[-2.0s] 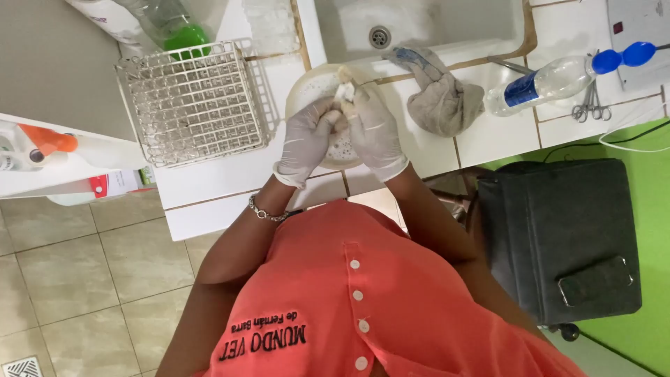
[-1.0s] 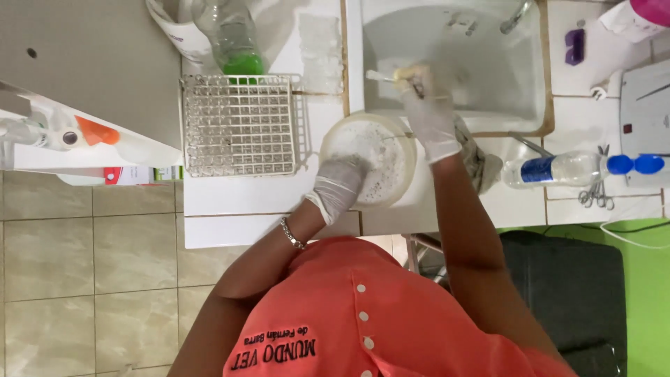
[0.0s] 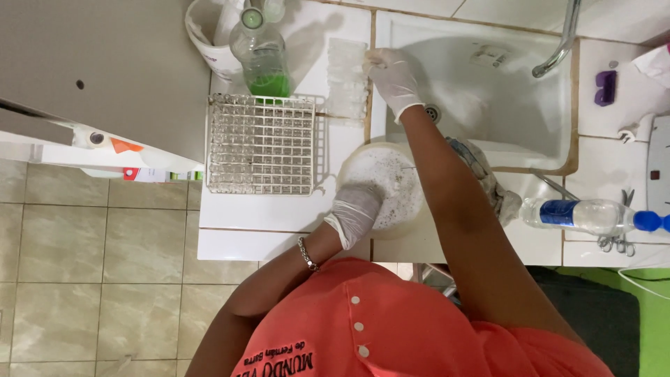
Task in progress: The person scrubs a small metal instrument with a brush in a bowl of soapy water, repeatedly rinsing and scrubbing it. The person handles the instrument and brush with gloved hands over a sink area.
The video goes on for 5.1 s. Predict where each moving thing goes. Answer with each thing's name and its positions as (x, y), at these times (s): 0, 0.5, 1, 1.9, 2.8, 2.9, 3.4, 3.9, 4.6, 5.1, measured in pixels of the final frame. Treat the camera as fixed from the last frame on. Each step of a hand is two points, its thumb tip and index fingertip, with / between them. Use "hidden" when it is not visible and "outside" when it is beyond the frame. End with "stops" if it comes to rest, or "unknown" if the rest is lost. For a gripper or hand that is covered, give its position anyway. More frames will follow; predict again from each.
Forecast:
wire test tube brush: (406, 167) (413, 173) (425, 195) (432, 196) (426, 198) (437, 194) (414, 171) stops
small yellow sponge: (367, 63) (403, 131) (443, 205) (452, 210) (454, 200) (468, 193) (432, 187) (392, 186) (439, 182) (408, 186)
clear test tube: hidden hidden (385, 191) (386, 184) (393, 202) (389, 199) (377, 180) (376, 182) (390, 188) (393, 191)
left hand: (357, 211)/(365, 206) (373, 206)/(370, 206) (383, 209)/(387, 190) (387, 182)/(390, 172) (399, 206)/(400, 198) (391, 202)/(394, 195) (373, 190)/(384, 174) (372, 190)/(379, 176) (375, 212)/(394, 191) (387, 200)/(393, 190)
right hand: (371, 67)/(365, 56) (427, 171)/(436, 175) (434, 199)/(438, 195) (465, 205)/(456, 206) (450, 196)/(444, 199) (473, 193)/(464, 195) (424, 187)/(446, 164) (386, 187)/(389, 183) (437, 183)/(437, 174) (409, 184)/(406, 180)

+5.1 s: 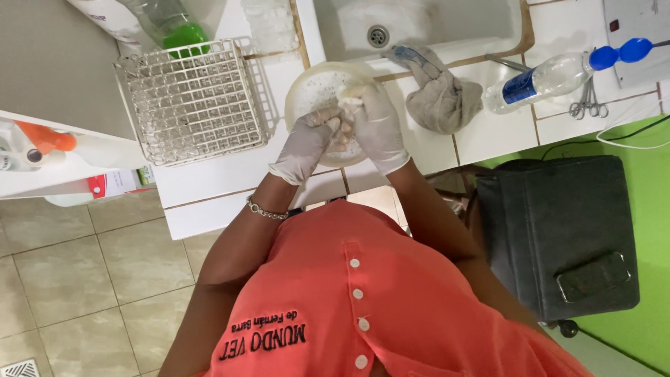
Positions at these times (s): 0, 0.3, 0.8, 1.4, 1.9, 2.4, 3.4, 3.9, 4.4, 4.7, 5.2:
wire test tube brush: (361, 87) (361, 87) (361, 87) (361, 87) (361, 87) (377, 87) (394, 92) (361, 107) (341, 113) (349, 110) (338, 113)
small yellow sponge: (353, 98) (348, 107) (342, 111) hidden hidden (391, 84) (407, 94) (374, 105) (348, 108) (367, 103) (344, 111)
clear test tube: (343, 113) (339, 120) (333, 109) (270, 54) (275, 58) hidden hidden hidden hidden hidden hidden
left hand: (339, 123)/(344, 113) (338, 126)/(338, 116) (336, 116)/(329, 112) (334, 153)/(334, 139) (323, 132)/(326, 128) (318, 111)/(312, 110) (329, 118)/(334, 118) (331, 121)/(341, 109) (340, 124)/(345, 112) (334, 122)/(345, 112) (334, 123)/(343, 114)
right hand: (353, 96)/(349, 93) (351, 111)/(346, 99) (343, 121)/(338, 107) (289, 71)/(289, 68) (337, 49)/(342, 59) (386, 90)/(386, 82) (406, 95)/(405, 92) (384, 102)/(381, 105) (348, 108)/(348, 108) (359, 100)/(357, 100) (343, 113)/(341, 112)

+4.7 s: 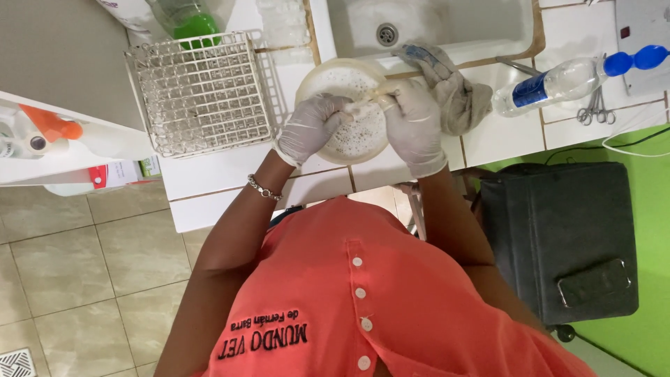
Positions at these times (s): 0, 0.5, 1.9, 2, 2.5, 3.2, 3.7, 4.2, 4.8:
wire test tube brush: (364, 103) (352, 106) (369, 86) (369, 86) hidden hidden hidden hidden hidden
small yellow sponge: (383, 96) (359, 104) (373, 99) (360, 110) (354, 88) (358, 94) (360, 94) hidden hidden
clear test tube: (345, 109) (345, 109) (332, 95) (335, 94) (336, 92) (349, 102) (347, 107) (353, 103) (303, 52)
left hand: (347, 116)/(358, 105) (347, 117)/(356, 107) (337, 101)/(344, 91) (337, 101)/(345, 94) (348, 103)/(349, 85) (352, 112)/(362, 103) (347, 114)/(348, 106) (356, 109)/(356, 102) (333, 141)/(343, 126)
right hand: (375, 93)/(373, 92) (357, 106)/(355, 105) (370, 102)/(378, 101) (361, 115)/(366, 107) (351, 100)/(355, 80) (359, 93)/(354, 78) (354, 119)/(358, 95) (356, 114)/(357, 105) (327, 56)/(320, 53)

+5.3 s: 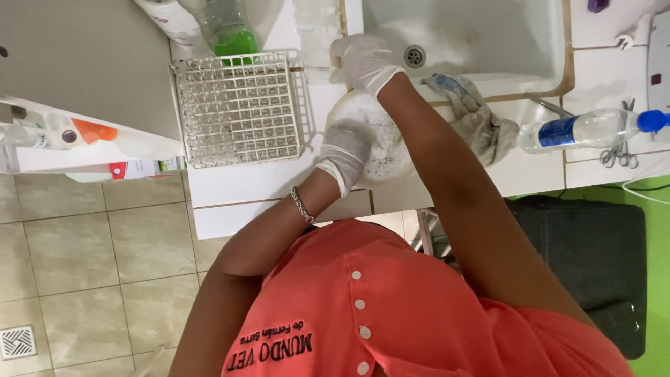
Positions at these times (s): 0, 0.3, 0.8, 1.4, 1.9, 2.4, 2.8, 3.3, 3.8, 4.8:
wire test tube brush: hidden hidden hidden (411, 112) (426, 117) (417, 113) (401, 122) (413, 132) (420, 133) (402, 115)
clear test tube: hidden hidden hidden (376, 115) (389, 120) (390, 127) (364, 111) (371, 115) (383, 126) (373, 115)
left hand: (365, 138)/(340, 122) (352, 136)/(351, 137) (348, 148)/(351, 140) (369, 127)/(385, 106) (382, 126)/(400, 114) (382, 126)/(391, 120) (367, 107)/(366, 102) (359, 106)/(361, 101) (375, 122)/(376, 118) (361, 126)/(368, 108)
right hand: (334, 79)/(344, 74) (388, 89)/(408, 93) (356, 117)/(358, 119) (421, 121)/(422, 107) (455, 112)/(441, 112) (440, 124)/(433, 108) (417, 131)/(419, 136) (422, 141)/(429, 148) (445, 138)/(441, 138) (428, 119)/(422, 104)

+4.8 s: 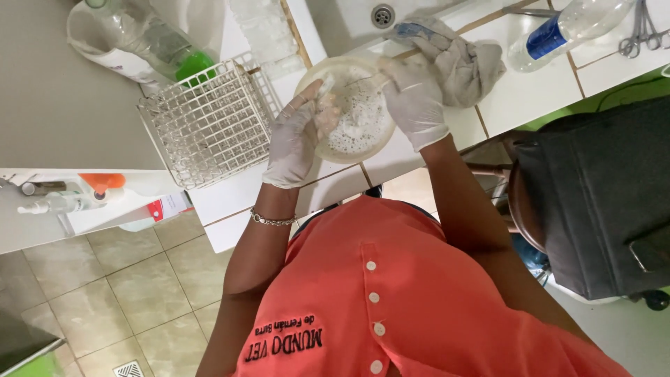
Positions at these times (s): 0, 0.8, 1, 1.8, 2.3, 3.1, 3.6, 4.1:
small yellow sponge: hidden (346, 65) (337, 95) (347, 94) (355, 93) (360, 100) (301, 25) (264, 8)
clear test tube: (325, 89) (323, 91) (330, 102) (345, 109) (347, 104) (347, 106) (280, 36) (250, 24)
left hand: (314, 103)/(321, 84) (316, 98)/(322, 91) (334, 107)/(336, 101) (351, 106)/(357, 108) (341, 117)/(337, 97) (337, 118)/(337, 125) (339, 132)/(343, 128) (337, 162)/(343, 120)
right hand: (388, 74)/(380, 62) (338, 97)/(336, 67) (335, 94)/(332, 86) (344, 87)/(340, 95) (350, 103)/(353, 100) (361, 121)/(371, 104) (295, 41)/(293, 30) (263, 18)/(257, 12)

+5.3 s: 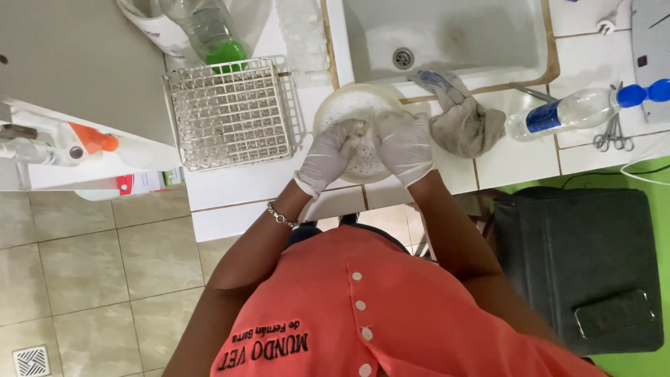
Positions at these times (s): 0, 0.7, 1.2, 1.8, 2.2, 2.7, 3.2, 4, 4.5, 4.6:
wire test tube brush: hidden hidden hidden (373, 132) (382, 111) (369, 114) (391, 98) (397, 103) (376, 124) (383, 120)
small yellow sponge: hidden hidden hidden hidden (388, 95) (379, 97) (406, 87) (398, 92) (379, 106) (392, 102)
clear test tube: (357, 129) (345, 118) (345, 118) (350, 116) (364, 129) (357, 122) (358, 114) (363, 129) stops
left hand: (361, 138)/(366, 122) (355, 125)/(351, 109) (351, 122)/(352, 111) (354, 124)/(356, 114) (363, 128)/(366, 118) (366, 130)/(364, 118) (361, 123)/(361, 112) (358, 136)/(364, 121) (364, 130)/(366, 121) (365, 132)/(367, 123)
right hand: (372, 139)/(378, 125) (373, 159)/(368, 154) (344, 137)/(345, 112) (367, 135)/(367, 128) (391, 96)/(392, 95) (374, 119)/(383, 89) (396, 91)/(398, 90) (399, 96)/(402, 93) (373, 115)/(377, 111) (391, 103)/(392, 102)

